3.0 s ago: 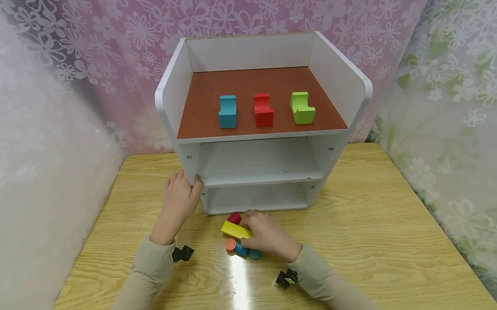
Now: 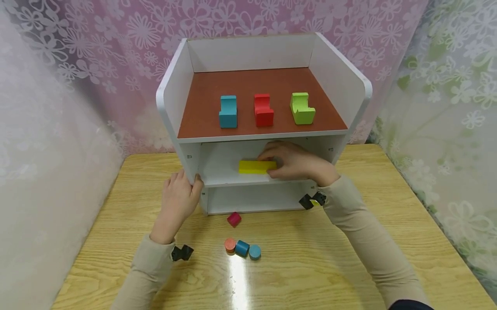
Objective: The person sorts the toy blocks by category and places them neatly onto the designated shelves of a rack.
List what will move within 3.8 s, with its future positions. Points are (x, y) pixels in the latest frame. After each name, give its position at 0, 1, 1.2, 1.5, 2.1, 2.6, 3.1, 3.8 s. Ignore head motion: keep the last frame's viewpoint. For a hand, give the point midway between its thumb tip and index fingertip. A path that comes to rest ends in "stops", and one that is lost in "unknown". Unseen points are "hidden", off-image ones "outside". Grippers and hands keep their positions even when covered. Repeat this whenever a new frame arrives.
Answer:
right hand: (268, 168) (269, 167) (267, 166) (263, 169) (253, 195) (245, 221) (235, 235) (228, 244)

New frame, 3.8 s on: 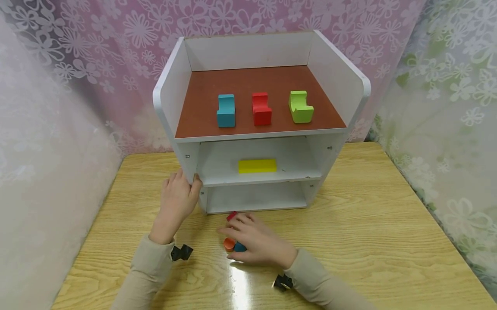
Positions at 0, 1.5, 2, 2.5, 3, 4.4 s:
orange cylinder block: (229, 245) (228, 239) (229, 224) (229, 208) (228, 199) (224, 198)
right hand: (227, 243) (228, 238) (229, 225) (230, 208) (229, 200) (227, 198)

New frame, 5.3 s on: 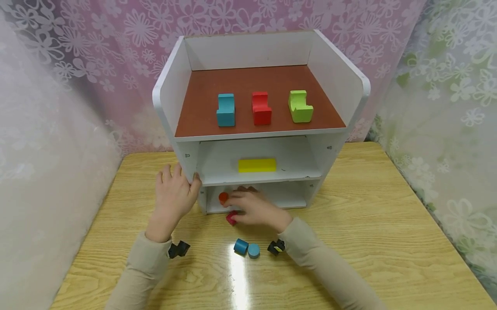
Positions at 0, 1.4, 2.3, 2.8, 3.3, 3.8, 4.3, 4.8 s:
red cylinder block: (232, 218) (237, 226) (239, 218) (240, 203) (242, 197) stops
right hand: (233, 212) (239, 229) (241, 218) (242, 204) (246, 198) stops

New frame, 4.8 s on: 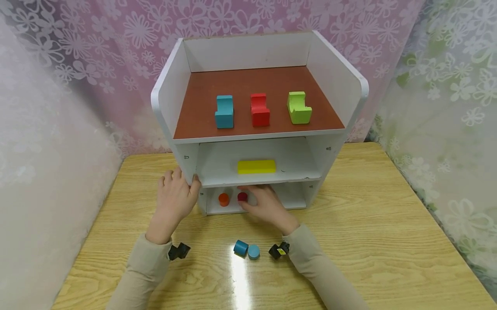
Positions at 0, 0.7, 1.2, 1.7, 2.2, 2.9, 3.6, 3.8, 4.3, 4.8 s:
blue cylinder block: (241, 248) (241, 248) (241, 248) (238, 247) (238, 247) (238, 242) (238, 234) (239, 228) (246, 213) (255, 199)
right hand: (244, 196) (238, 222) (238, 246) (242, 247) (242, 248) (242, 245) (240, 238) (240, 231) (248, 215) (256, 200)

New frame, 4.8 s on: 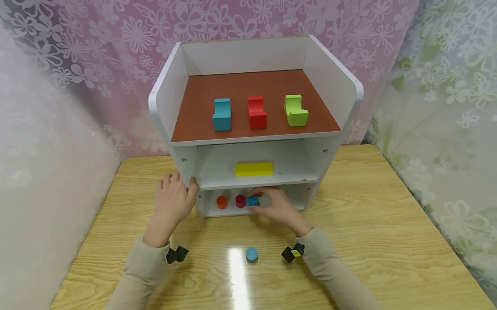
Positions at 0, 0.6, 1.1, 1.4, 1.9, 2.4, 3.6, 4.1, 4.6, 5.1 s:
right hand: (254, 202) (263, 199) (263, 200) (263, 200) (261, 195) (255, 205) (247, 243) (254, 258) (255, 257) (256, 255)

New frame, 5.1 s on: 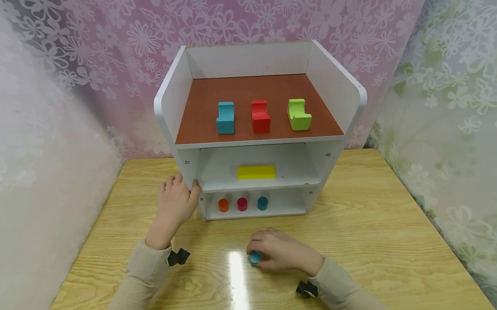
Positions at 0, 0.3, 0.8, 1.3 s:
blue cylinder block: (255, 257) (258, 253) (266, 240) (276, 219)
right hand: (258, 258) (261, 254) (269, 239) (278, 219)

